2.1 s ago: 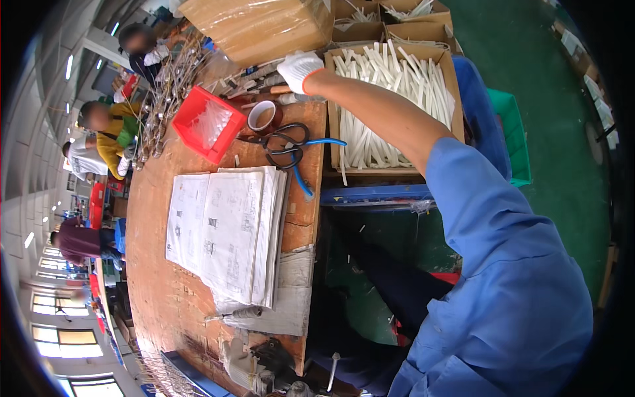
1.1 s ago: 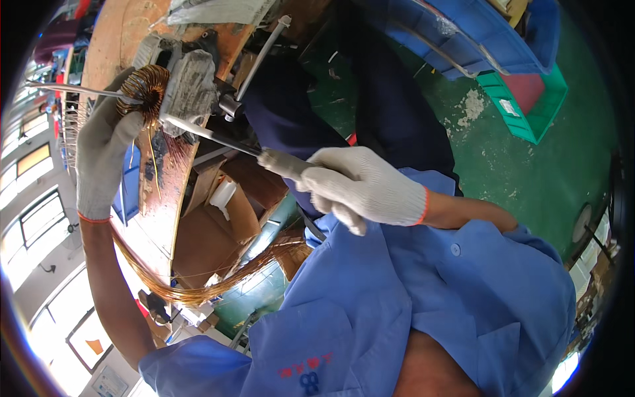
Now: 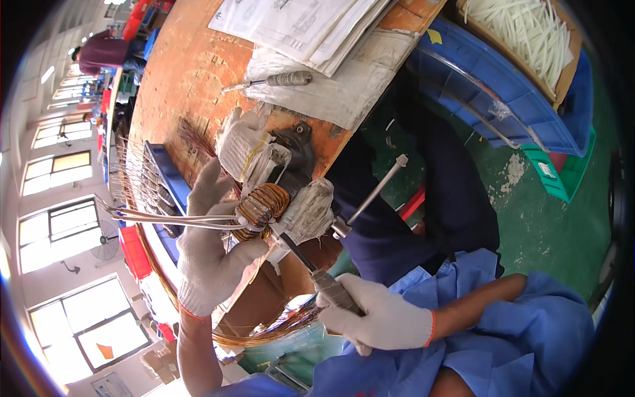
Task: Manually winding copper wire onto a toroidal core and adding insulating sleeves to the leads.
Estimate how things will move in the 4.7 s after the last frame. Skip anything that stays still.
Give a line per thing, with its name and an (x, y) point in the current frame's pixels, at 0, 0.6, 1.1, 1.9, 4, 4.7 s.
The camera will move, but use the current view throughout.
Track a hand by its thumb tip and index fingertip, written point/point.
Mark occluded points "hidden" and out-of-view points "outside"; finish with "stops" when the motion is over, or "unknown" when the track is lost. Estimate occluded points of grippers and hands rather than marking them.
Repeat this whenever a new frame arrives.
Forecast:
copper-wound toroidal coil: (261, 210) (258, 210) (257, 211) (256, 209) (253, 206) (252, 201)
large white-tipped tool with taped handle: (313, 271) (317, 260) (312, 261) (311, 260) (153, 119) (320, 250)
left hand: (275, 244)/(249, 197) (274, 253)/(251, 205) (271, 261)/(243, 210) (268, 255)/(240, 204) (275, 224)/(243, 200) (261, 233)/(230, 179)
right hand: (321, 312)/(328, 308) (336, 291)/(340, 284) (331, 292)/(339, 279) (329, 292)/(334, 278) (211, 137)/(216, 134) (345, 286)/(351, 272)

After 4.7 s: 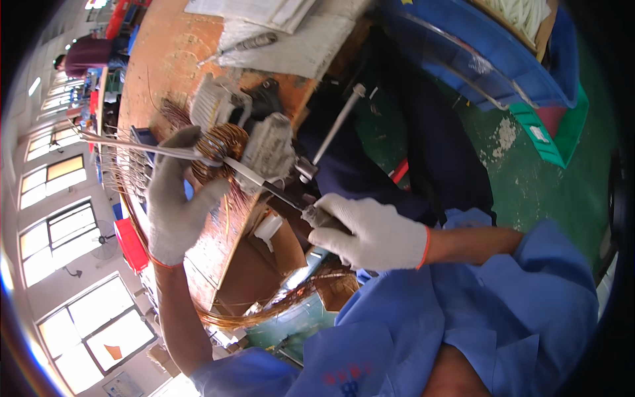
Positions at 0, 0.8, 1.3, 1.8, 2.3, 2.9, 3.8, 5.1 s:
copper-wound toroidal coil: (219, 152) (227, 161) (223, 160) (221, 161) (219, 156) (234, 141) (220, 148) (223, 157)
large white-tipped tool with taped handle: (296, 204) (287, 210) (293, 222) (331, 234) (442, 96) (245, 64) stops
left hand: (227, 181)/(197, 132) (235, 196)/(213, 158) (205, 197)/(203, 181) (196, 199)/(204, 202) (195, 208)/(175, 176) (233, 165)/(233, 112) (220, 160)/(213, 129) (227, 144)/(212, 132)
right hand: (319, 236)/(327, 224) (295, 229)/(300, 215) (300, 241)/(299, 238) (356, 259)/(347, 263) (451, 143)/(450, 138) (318, 200)/(313, 191) (287, 191)/(289, 210) (320, 163)/(320, 186)

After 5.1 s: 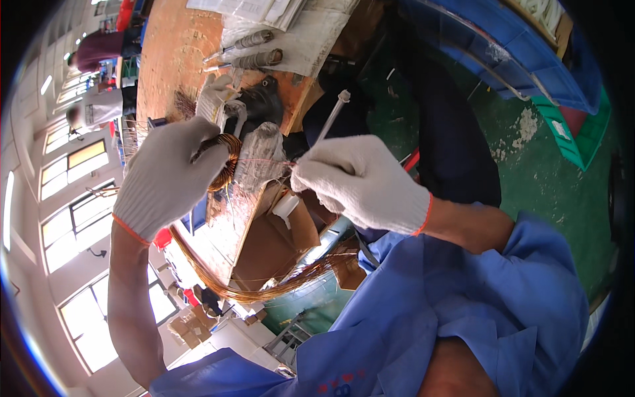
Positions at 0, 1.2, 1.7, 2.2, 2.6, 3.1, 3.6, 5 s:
copper-wound toroidal coil: (222, 162) hidden hidden hidden (245, 253) (275, 235) (328, 215) (347, 200)
metal vise handle: (331, 119) (292, 196) (322, 150) (325, 146) (328, 142) (332, 136) stops
left hand: (223, 153)/(212, 140) (239, 154)/(221, 142) (239, 154)/(222, 143) (249, 238)/(232, 213) (243, 263)/(227, 227) (250, 249)/(268, 206) (317, 231)/(326, 183) (331, 202)/(342, 171)
right hand: (303, 172)/(306, 191) (299, 197)/(295, 136) (324, 156)/(329, 150) (232, 245)/(234, 220) (237, 300)/(239, 282) (322, 189)/(311, 178) (328, 118)/(309, 97) (341, 174)/(325, 165)

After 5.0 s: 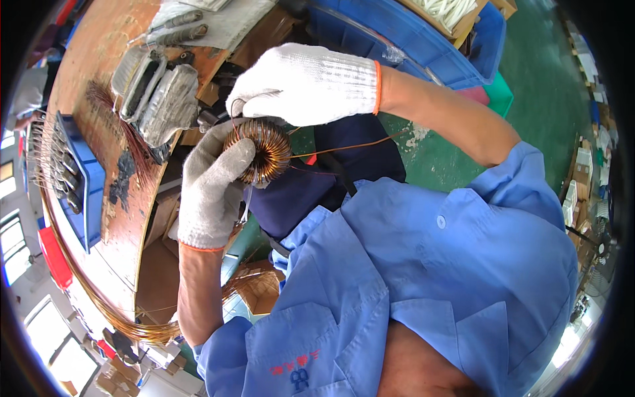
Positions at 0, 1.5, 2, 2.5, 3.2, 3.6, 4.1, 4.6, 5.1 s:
copper-wound toroidal coil: (258, 152) (245, 145) (243, 150) (196, 187) (209, 183) (233, 188) (192, 218) (165, 252) (149, 242)
left hand: (244, 144)/(252, 123) (250, 155)/(231, 112) (238, 162)/(234, 117) (179, 195)/(188, 150) (208, 194)/(209, 143) (251, 194)/(230, 146) (213, 243)/(182, 168) (176, 281)/(145, 214) (152, 267)/(129, 212)
right hand: (255, 113)/(238, 109) (313, 129)/(316, 130) (400, 25)/(388, 28) (310, 8)/(300, 25) (327, 145)/(322, 78) (382, 85)/(373, 94) (243, 208)/(208, 201) (230, 191)/(223, 202) (185, 27)/(186, 19)

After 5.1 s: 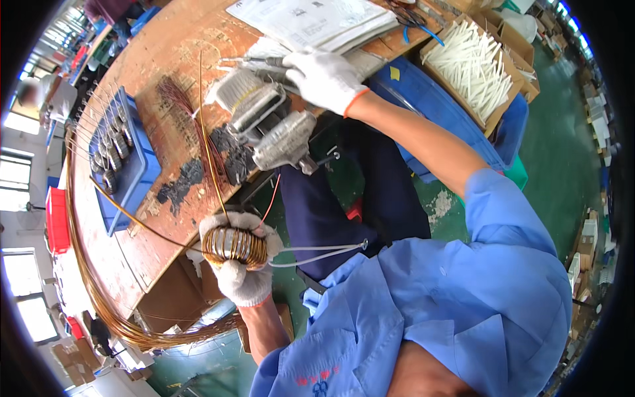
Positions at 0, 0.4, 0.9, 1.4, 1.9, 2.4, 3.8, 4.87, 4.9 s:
copper-wound toroidal coil: (234, 248) (210, 226) (230, 206) (236, 215) (229, 222) (202, 247) (221, 186) (168, 222) (167, 221)
large white-tipped tool with taped handle: (273, 71) (254, 68) (297, 29) (363, 91) (405, 44) (282, 68) (262, 63) stops
left hand: (233, 270)/(216, 215) (205, 245)/(194, 198) (232, 221)/(219, 176) (255, 222)/(222, 182) (238, 234)/(213, 187) (200, 260)/(188, 225) (194, 195)/(212, 160) (139, 207)/(161, 197) (138, 208)/(159, 196)
right hand: (293, 73)/(292, 65) (264, 75)/(251, 62) outside (310, 63)/(310, 149) (244, 128)/(254, 137) (261, 45)/(268, 49) (288, 193)/(281, 177) (261, 161)/(254, 160) (259, 151)/(252, 153)

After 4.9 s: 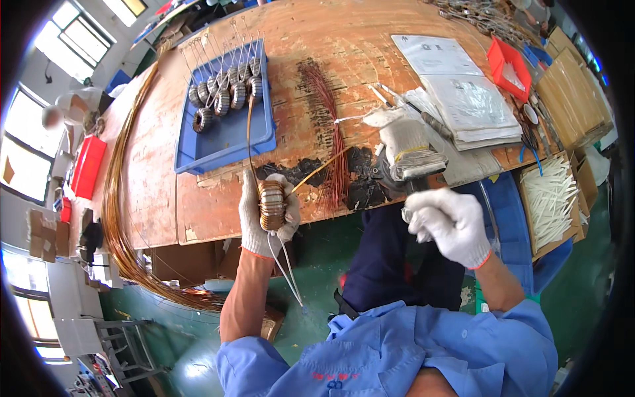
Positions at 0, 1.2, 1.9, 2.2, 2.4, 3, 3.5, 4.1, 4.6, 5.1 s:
copper-wound toroidal coil: (272, 204) (302, 189) (306, 192) (312, 196) (310, 195) (308, 195) (307, 195) (303, 191) (279, 175) (231, 131)
left hand: (242, 172)/(280, 178) (307, 151)/(326, 177) (312, 160)/(328, 186) (319, 163)/(332, 188) (316, 161)/(330, 187) (314, 161)/(329, 188) (313, 162)/(329, 187) (310, 160)/(324, 182) (273, 144)/(294, 163) (232, 107)/(240, 122)
right hand: (421, 209)/(412, 205) (452, 157)/(447, 172) (466, 164)/(455, 177) (468, 165)/(457, 178) (469, 162)/(457, 176) (468, 164)/(456, 175) (465, 164)/(454, 176) (464, 165)/(453, 177) (444, 160)/(433, 172) (422, 163)/(416, 169)

